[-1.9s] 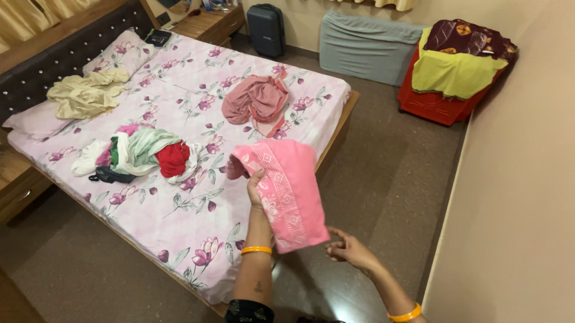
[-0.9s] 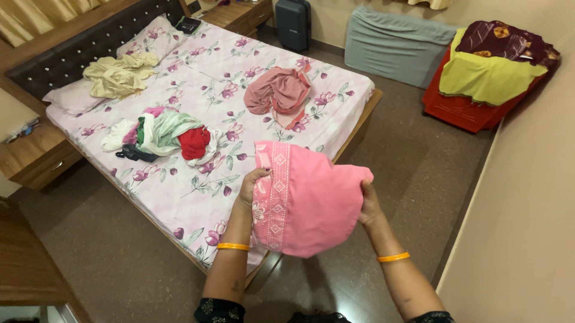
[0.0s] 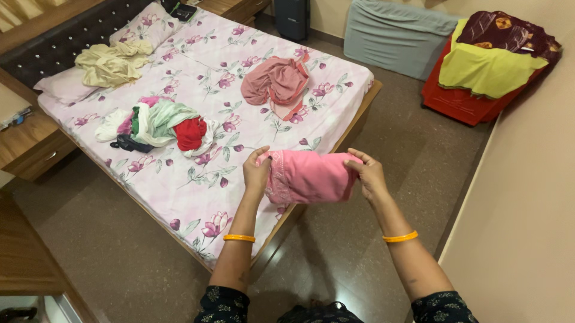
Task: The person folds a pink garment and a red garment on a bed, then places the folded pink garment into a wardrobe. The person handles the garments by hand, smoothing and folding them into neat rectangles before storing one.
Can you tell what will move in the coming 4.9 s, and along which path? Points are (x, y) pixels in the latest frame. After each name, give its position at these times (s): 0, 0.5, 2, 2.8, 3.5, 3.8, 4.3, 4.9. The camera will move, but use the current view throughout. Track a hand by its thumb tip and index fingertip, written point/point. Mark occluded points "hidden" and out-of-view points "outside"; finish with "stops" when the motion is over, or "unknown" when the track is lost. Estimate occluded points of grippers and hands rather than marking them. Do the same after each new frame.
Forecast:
pink garment with white patterned border: (310, 177) (314, 176) (302, 195) (286, 192) (310, 182) (322, 201) (333, 182) (332, 177)
left hand: (270, 160)/(267, 148) (277, 163)/(274, 147) (275, 186)/(307, 179) (262, 186)/(284, 173) (314, 185)/(301, 167) (288, 173)/(272, 160) (282, 181)/(308, 179) (293, 171)/(297, 160)
right hand: (346, 163)/(350, 150) (349, 163)/(354, 145) (291, 234)/(287, 226) (323, 183)/(334, 156) (312, 179)/(310, 163) (321, 176)/(312, 170) (366, 153)/(352, 151) (371, 162)/(364, 156)

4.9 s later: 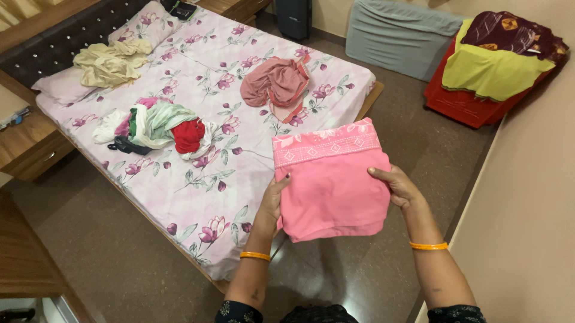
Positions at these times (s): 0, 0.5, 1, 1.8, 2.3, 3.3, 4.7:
pink garment with white patterned border: (331, 182) (324, 185) (317, 183) (316, 173) (321, 194) (318, 184) (288, 178)
left hand: (290, 177)/(294, 164) (286, 174)/(272, 154) (290, 194)/(287, 166) (279, 182)/(278, 167) (273, 180)/(279, 174) (286, 181)/(303, 187) (276, 194)/(285, 176)
right hand: (371, 168)/(364, 161) (360, 165)/(367, 154) (348, 186)/(350, 156) (353, 178)/(354, 167) (363, 168)/(357, 168) (327, 185)/(322, 164) (351, 180)/(346, 174)

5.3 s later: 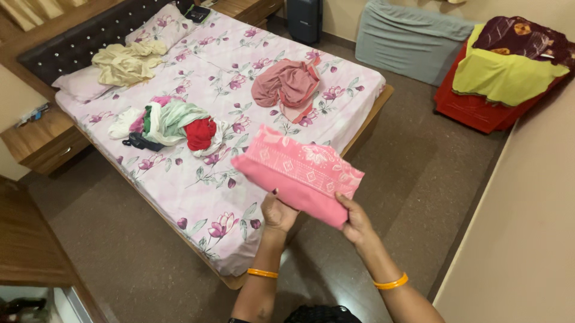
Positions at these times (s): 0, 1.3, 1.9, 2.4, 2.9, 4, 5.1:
pink garment with white patterned border: (298, 176) (309, 197) (318, 203) (318, 206) (320, 209) (288, 219) (236, 248)
left hand: (276, 192)/(286, 170) (267, 201)/(267, 191) (275, 204)/(276, 196) (277, 206)/(278, 199) (279, 207)/(281, 200) (239, 243)/(243, 221) (193, 275)/(193, 256)
right hand: (337, 193)/(330, 188) (348, 190)/(346, 181) (354, 196)/(354, 190) (356, 199)/(355, 195) (357, 202)/(356, 197) (329, 206)/(328, 199) (270, 248)/(270, 219)

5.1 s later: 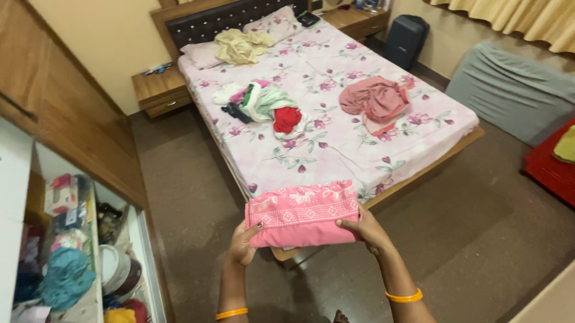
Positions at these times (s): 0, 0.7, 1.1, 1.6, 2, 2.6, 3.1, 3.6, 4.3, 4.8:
pink garment with white patterned border: (303, 214) (232, 229) (196, 240) (163, 238) (134, 241) (66, 242) (33, 264) outside outside outside
left hand: (260, 224)/(262, 210) (176, 262)/(176, 249) (135, 287)/(128, 273) (104, 281)/(97, 272) (70, 280)/(60, 273) outside outside outside outside unknown
right hand: (337, 222)/(340, 199) (254, 230)/(252, 203) (210, 226)/(203, 204) (167, 204)/(157, 191) (128, 197)/(119, 186) (41, 196)/(35, 187) outside outside outside outside

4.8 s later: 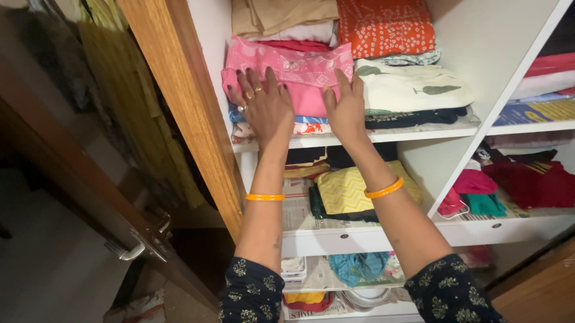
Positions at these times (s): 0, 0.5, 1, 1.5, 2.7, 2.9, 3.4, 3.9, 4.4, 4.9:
pink garment with white patterned border: (292, 76) (293, 78) (292, 78) (298, 84) (330, 81) (330, 81) (330, 81) hidden hidden hidden
left hand: (283, 85)/(266, 65) (290, 87)/(274, 73) (272, 76)/(270, 74) (288, 83)/(262, 70) (352, 179)/(345, 154) (382, 217)/(380, 185) outside outside outside outside
right hand: (326, 89)/(341, 67) (316, 110)/(311, 81) (323, 104)/(315, 90) (305, 97)/(308, 80) (356, 178)/(363, 151) (384, 214)/(396, 189) outside outside outside outside

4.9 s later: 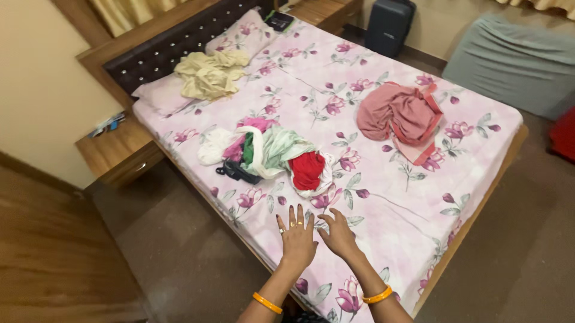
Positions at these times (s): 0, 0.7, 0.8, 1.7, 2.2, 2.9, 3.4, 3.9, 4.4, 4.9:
red garment: (307, 170) (307, 170) (307, 170) (305, 163) (309, 195) (344, 258) (346, 259) (392, 285) outside outside
white garment: (324, 180) (325, 174) (327, 173) (331, 170) (328, 173) (332, 199) (360, 309) stops
left hand: (315, 245)/(310, 214) (296, 217)/(294, 191) (293, 216)/(291, 191) (285, 218)/(282, 196) (298, 230)/(294, 204) (342, 262)/(328, 231) (319, 233)/(319, 210) (362, 246)/(365, 228) (499, 316)/(478, 280) outside/(521, 298)
right hand: (319, 231)/(320, 216) (312, 197)/(313, 187) (310, 194)/(311, 183) (303, 177)/(307, 170) (330, 203)/(330, 208) (360, 238)/(355, 235) (390, 261)/(386, 245) (417, 297)/(415, 270) (480, 314)/(476, 282) (559, 318)/(529, 309)

